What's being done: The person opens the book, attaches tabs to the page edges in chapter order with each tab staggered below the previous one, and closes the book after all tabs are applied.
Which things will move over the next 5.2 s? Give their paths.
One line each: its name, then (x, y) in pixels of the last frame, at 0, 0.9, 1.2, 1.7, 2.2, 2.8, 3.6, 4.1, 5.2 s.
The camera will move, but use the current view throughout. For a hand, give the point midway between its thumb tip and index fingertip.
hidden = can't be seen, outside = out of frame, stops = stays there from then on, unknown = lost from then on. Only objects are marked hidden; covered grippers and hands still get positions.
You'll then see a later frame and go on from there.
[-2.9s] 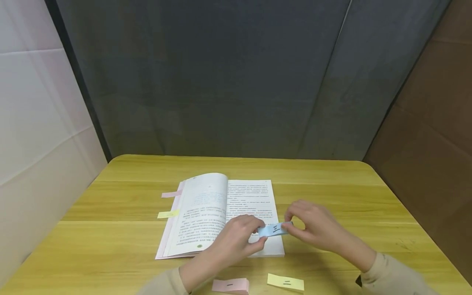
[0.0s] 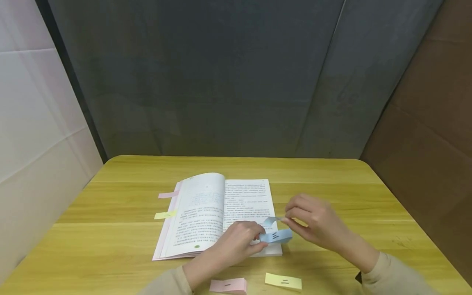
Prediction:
blue sticky tab pad: (276, 237) (322, 262) (329, 275) (328, 280) (323, 280) stops
single blue sticky tab: (272, 220) (298, 207) (294, 207) (288, 208) (284, 211) (280, 223) (281, 229) (283, 231) (283, 233)
left hand: (256, 240) (291, 263) (297, 274) (297, 278) (292, 272) (251, 234) (265, 238) (266, 243) (263, 244)
right hand: (274, 220) (298, 205) (295, 205) (288, 205) (285, 209) (279, 219) (279, 223) (280, 225) (285, 229)

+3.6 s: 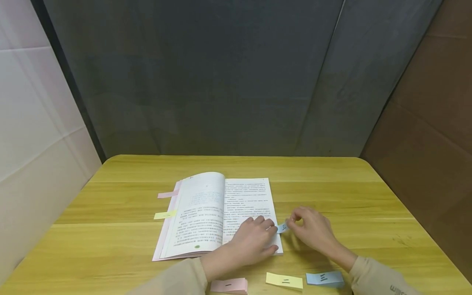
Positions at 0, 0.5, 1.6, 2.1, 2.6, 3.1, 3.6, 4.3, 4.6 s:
left hand: (266, 237) (267, 242) (263, 244) (257, 240) (216, 232) (186, 242) (171, 244) (173, 226) unknown
right hand: (279, 223) (280, 225) (285, 228) (280, 222) (270, 222) (261, 236) stops

